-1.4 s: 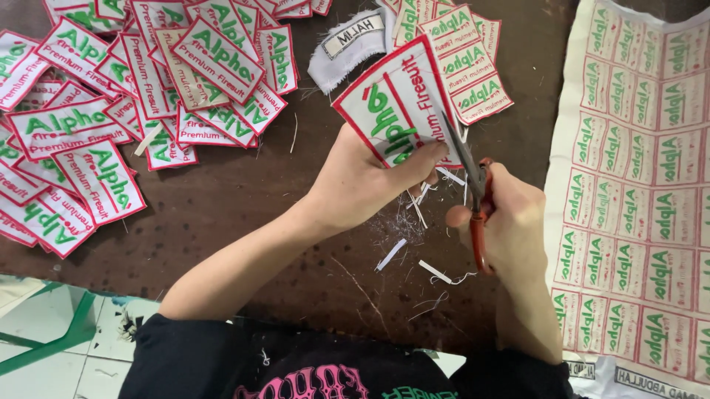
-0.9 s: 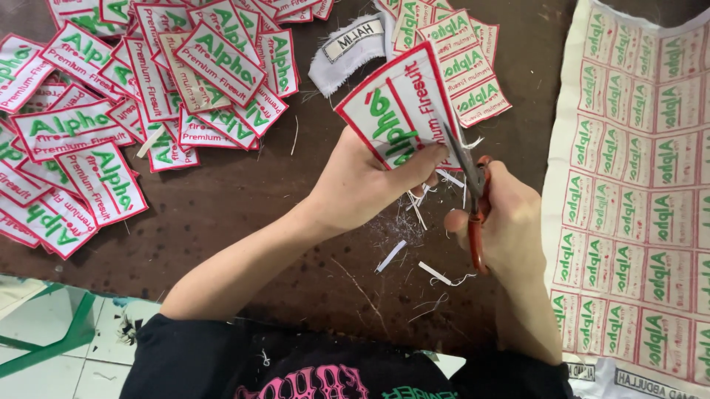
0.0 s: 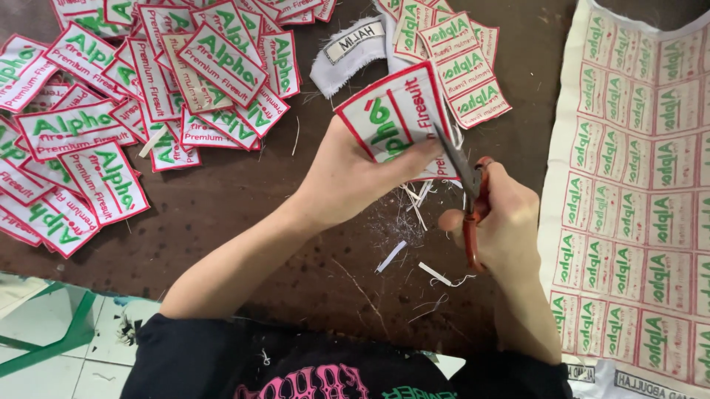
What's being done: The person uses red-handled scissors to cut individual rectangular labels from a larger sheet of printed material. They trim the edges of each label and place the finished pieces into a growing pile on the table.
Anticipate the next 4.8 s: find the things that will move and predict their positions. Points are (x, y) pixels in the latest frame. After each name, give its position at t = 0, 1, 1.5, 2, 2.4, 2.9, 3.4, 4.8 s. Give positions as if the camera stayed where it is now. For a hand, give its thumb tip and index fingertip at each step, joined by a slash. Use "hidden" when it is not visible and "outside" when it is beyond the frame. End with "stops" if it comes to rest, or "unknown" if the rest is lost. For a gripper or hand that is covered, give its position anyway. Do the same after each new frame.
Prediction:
white Alpha label with red border: (401, 121) (409, 131) (404, 128) (398, 125) (413, 141) (412, 151) (419, 163) (420, 174)
left hand: (440, 145)/(443, 135) (444, 150)/(445, 147) (441, 148)/(448, 140) (438, 147)/(442, 142) (448, 162)/(453, 151) (444, 158)/(440, 153) (445, 161)/(449, 161) (444, 154)/(442, 145)
right hand: (440, 210)/(485, 207) (439, 209)/(475, 206) (443, 229)/(477, 207) (444, 232)/(464, 205) (441, 225)/(469, 203) (439, 221)/(478, 217) (458, 216)/(475, 215) (441, 207)/(471, 211)

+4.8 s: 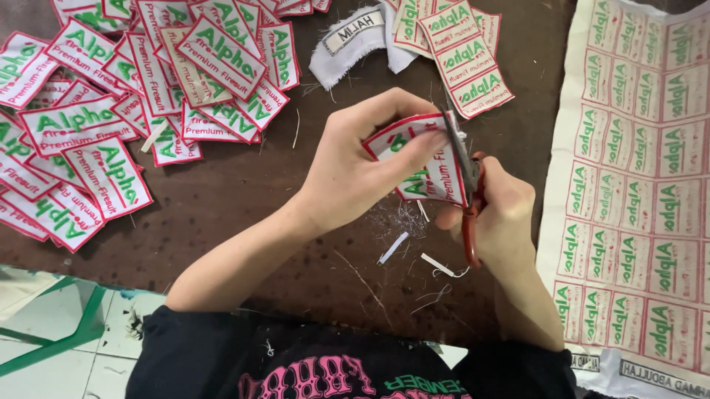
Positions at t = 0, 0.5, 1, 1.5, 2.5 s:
white Alpha label with red border: (419, 158) (427, 170) (418, 160) (426, 171) (437, 180)
left hand: (444, 137)/(442, 129) (451, 150)/(451, 146) (441, 138)/(438, 136) (449, 146)/(448, 148) (460, 158)/(458, 162)
right hand: (443, 195)/(473, 198) (448, 206)/(467, 201) (438, 222)/(465, 185) (439, 211)/(469, 194) (450, 209)/(446, 195)

